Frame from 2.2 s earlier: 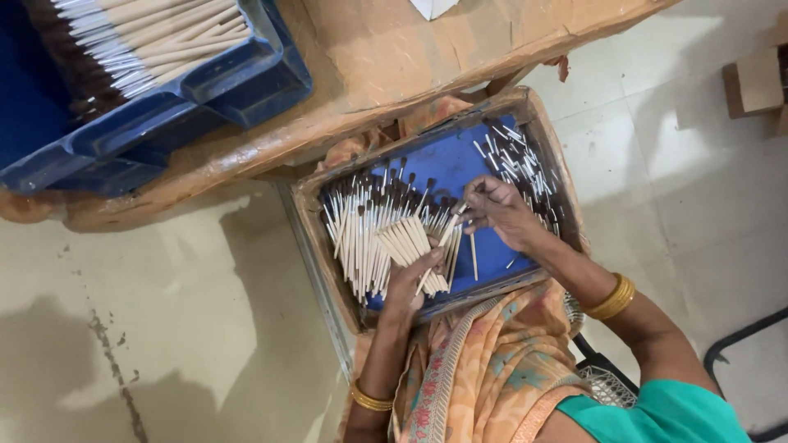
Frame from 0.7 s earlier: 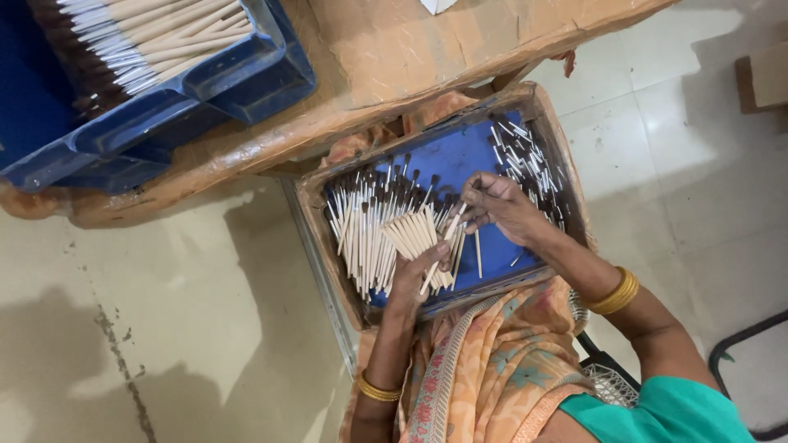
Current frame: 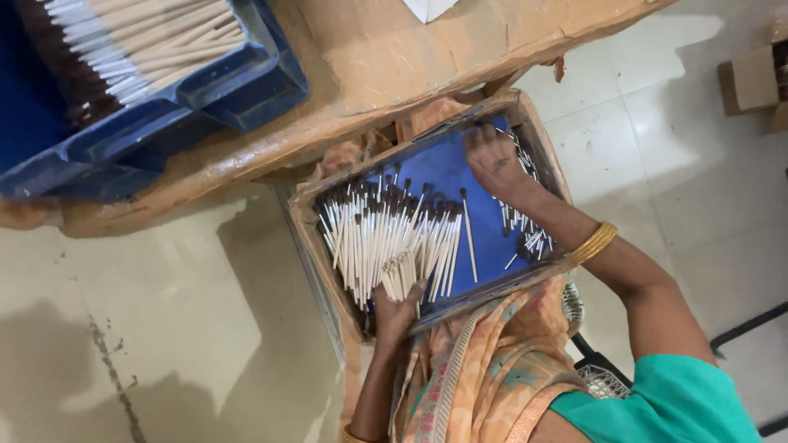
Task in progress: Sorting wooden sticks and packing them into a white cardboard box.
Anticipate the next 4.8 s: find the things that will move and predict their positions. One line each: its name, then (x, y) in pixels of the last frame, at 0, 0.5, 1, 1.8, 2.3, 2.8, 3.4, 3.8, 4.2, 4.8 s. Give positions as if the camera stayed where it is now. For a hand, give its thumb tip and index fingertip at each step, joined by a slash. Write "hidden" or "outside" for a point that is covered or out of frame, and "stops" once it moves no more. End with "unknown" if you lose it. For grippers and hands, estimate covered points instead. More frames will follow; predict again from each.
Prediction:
bundle of wooden sticks: (400, 276) (405, 253) (429, 266) (408, 255) (423, 258) (401, 261) (423, 260) (408, 274) (401, 258) (419, 259)
brush head with metal ferrule: hidden hidden (469, 173) (462, 182) (463, 216) hidden hidden hidden hidden hidden
brush head with metal ferrule: hidden (475, 148) (475, 148) (475, 148) (475, 148) (465, 162) (459, 220) hidden hidden hidden
left hand: (423, 284)/(416, 276) (431, 254)/(431, 246) (442, 271)/(434, 255) (433, 255)/(425, 242) (444, 260)/(439, 247) (429, 269)/(422, 258) (442, 264)/(438, 251) (430, 281)/(422, 274) (425, 259)/(420, 247) (442, 257)/(434, 251)
right hand: (478, 155)/(476, 145) (465, 183)/(462, 183) (462, 202)/(463, 197) (467, 195)/(463, 181) (461, 215)/(462, 215) (466, 174)/(465, 163) (457, 214)/(459, 216) (501, 156)/(505, 134) (468, 179)/(469, 177) (451, 221)/(454, 221)

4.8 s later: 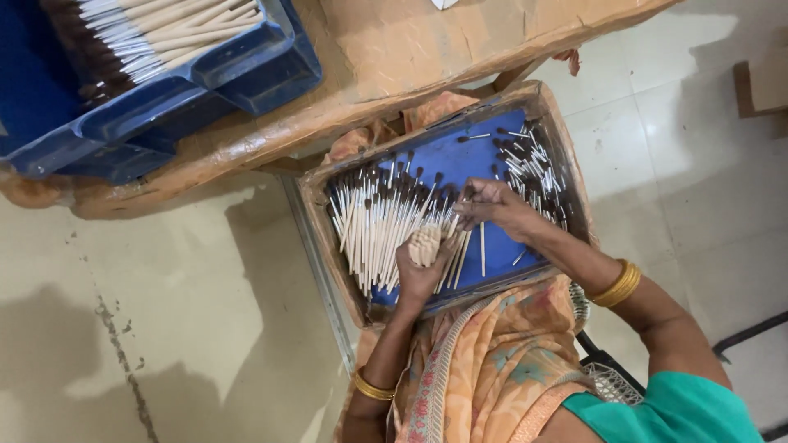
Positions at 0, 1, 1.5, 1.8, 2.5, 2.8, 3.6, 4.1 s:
bundle of wooden sticks: (425, 245) (399, 261) (410, 242) (430, 253) (411, 246) (417, 246) (405, 248) (418, 241)
brush head with metal ferrule: (473, 138) (461, 181) (455, 203) (459, 212) hidden hidden hidden hidden
brush head with metal ferrule: hidden hidden hidden hidden (467, 193) (464, 211) hidden hidden
brush head with metal ferrule: hidden hidden hidden hidden hidden hidden (465, 193) (462, 212)
left hand: (448, 244)/(440, 238) (422, 269)/(414, 261) (432, 243)/(433, 234) (442, 249)/(427, 238) (435, 246)/(435, 237) (447, 248)/(443, 239) (431, 252)/(425, 240) (446, 249)/(436, 237)
right hand: (459, 207)/(461, 208) (482, 153)/(475, 139) (461, 195)/(459, 195) (459, 206)/(458, 207) (472, 181)/(471, 181) (468, 203)/(468, 203) (464, 198)/(461, 195) (463, 209)/(462, 210)

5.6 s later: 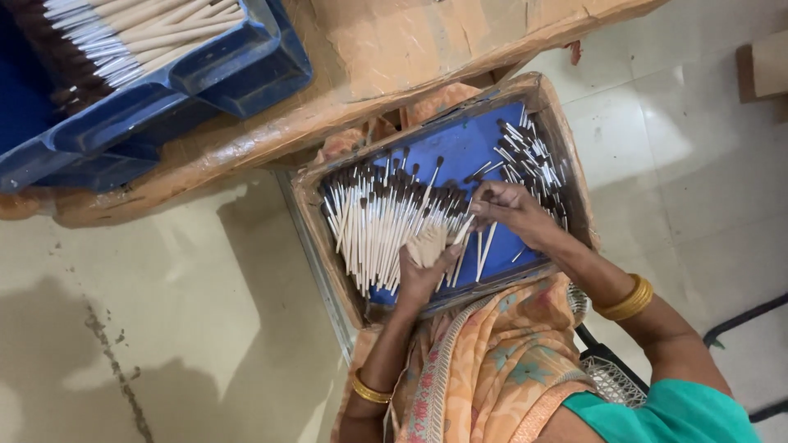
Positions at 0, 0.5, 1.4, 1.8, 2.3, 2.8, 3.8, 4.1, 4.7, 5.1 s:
bundle of wooden sticks: (426, 247) (430, 246) (440, 251) (412, 234) (400, 238) (386, 267) (408, 251) (442, 265) (393, 254) (416, 246)
wooden-handled paintbrush: (468, 224) (453, 205) (450, 205) (438, 220) (430, 200) hidden hidden hidden hidden hidden
left hand: (455, 251)/(451, 235) (443, 239)/(436, 225) (449, 230)/(442, 225) (434, 228)/(433, 221) (425, 229)/(423, 221) (405, 269)/(403, 263) (434, 252)/(434, 243) (446, 265)/(443, 246) (416, 255)/(411, 245) (441, 246)/(440, 237)
right hand: (476, 203)/(474, 207) (451, 197)/(453, 196) (448, 195)/(454, 196) (454, 177)/(444, 189) (428, 191)/(426, 193) (454, 222)/(436, 215) (467, 202)/(466, 201) (464, 216)/(463, 215) (479, 165)/(476, 150) (468, 203)/(466, 201)

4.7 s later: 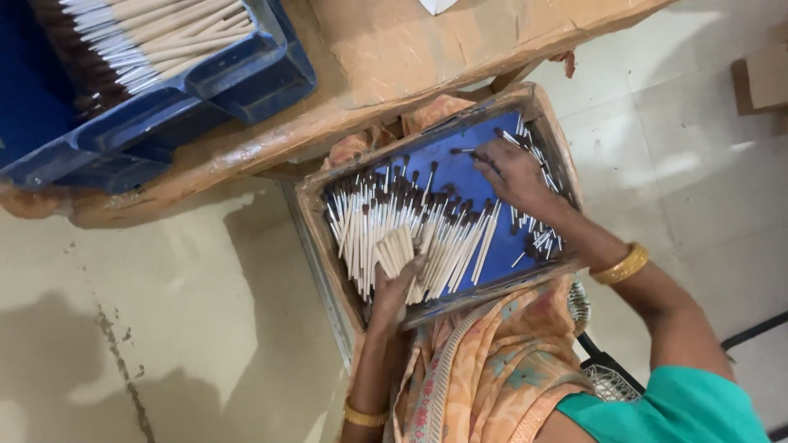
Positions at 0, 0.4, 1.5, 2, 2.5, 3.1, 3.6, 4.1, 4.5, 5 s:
bundle of wooden sticks: (396, 256) (419, 248) (418, 251) (444, 259) (401, 261) (418, 243) (404, 257) (418, 243) (429, 254) (412, 245)
brush head with metal ferrule: (463, 150) (463, 150) (468, 198) (462, 218) hidden hidden hidden hidden hidden hidden
left hand: (419, 257)/(415, 247) (443, 247)/(443, 239) (443, 256)/(441, 239) (444, 260)/(440, 244) (419, 261)/(416, 253) (446, 244)/(447, 235) (425, 262)/(424, 256) (442, 246)/(446, 237) (442, 258)/(437, 248) (436, 243)/(434, 237)
right hand: (480, 169)/(478, 155) (470, 206)/(468, 205) (468, 197)/(465, 198) (463, 210)/(462, 210) (498, 135)/(498, 123) (466, 205)/(464, 206) (496, 138)/(489, 123) (469, 201)/(469, 201) (478, 187)/(480, 185) (488, 157)/(493, 151)

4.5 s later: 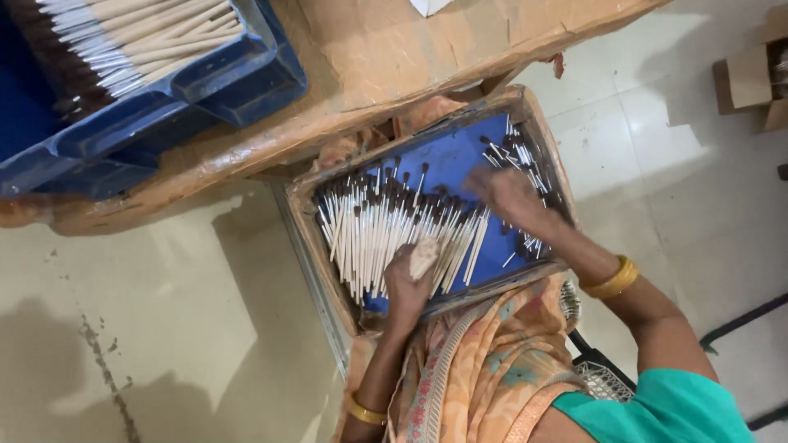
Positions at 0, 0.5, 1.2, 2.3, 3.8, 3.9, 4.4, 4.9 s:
bundle of wooden sticks: (424, 257) (407, 249) (417, 259) (423, 242) (423, 262) (407, 271) (413, 250) (442, 258)
left hand: (437, 261)/(431, 251) (430, 246)/(428, 240) (428, 265)/(424, 248) (446, 240)/(451, 231) (431, 265)/(427, 250) (423, 273)/(418, 259) (440, 253)/(434, 237) (445, 256)/(444, 246)
right hand: (471, 190)/(472, 188) (479, 160)/(484, 154) (496, 169)/(496, 159) (479, 185)/(478, 188) (471, 192)/(472, 182) (488, 176)/(485, 158) (470, 185)/(467, 185) (458, 213)/(459, 216)

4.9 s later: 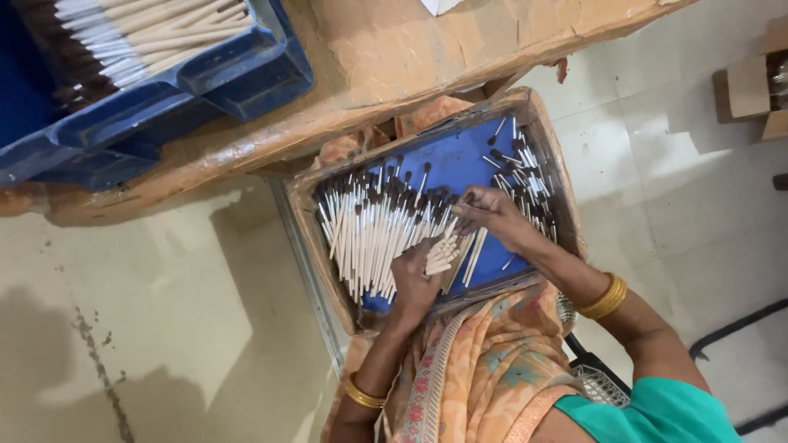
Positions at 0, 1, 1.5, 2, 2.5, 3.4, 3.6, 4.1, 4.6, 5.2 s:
bundle of wooden sticks: (441, 256) (412, 252) (402, 267) (413, 250) (419, 262) (416, 247) (419, 251) (414, 267) (413, 245) (436, 254)
left hand: (444, 253)/(443, 243) (441, 252)/(442, 241) (420, 267)/(420, 259) (438, 250)/(443, 238) (431, 268)/(432, 252) (441, 248)/(447, 236) (446, 250)/(448, 240) (429, 272)/(427, 258) (437, 245)/(439, 230) (434, 261)/(433, 246)
right hand: (458, 211)/(459, 214) (458, 214)/(456, 216) (497, 139)/(488, 118) (465, 204)/(463, 204) (501, 140)/(505, 123) (477, 195)/(473, 198) (468, 207)/(467, 209) (509, 149)/(511, 135) (479, 164)/(480, 159) (447, 212)/(449, 209)

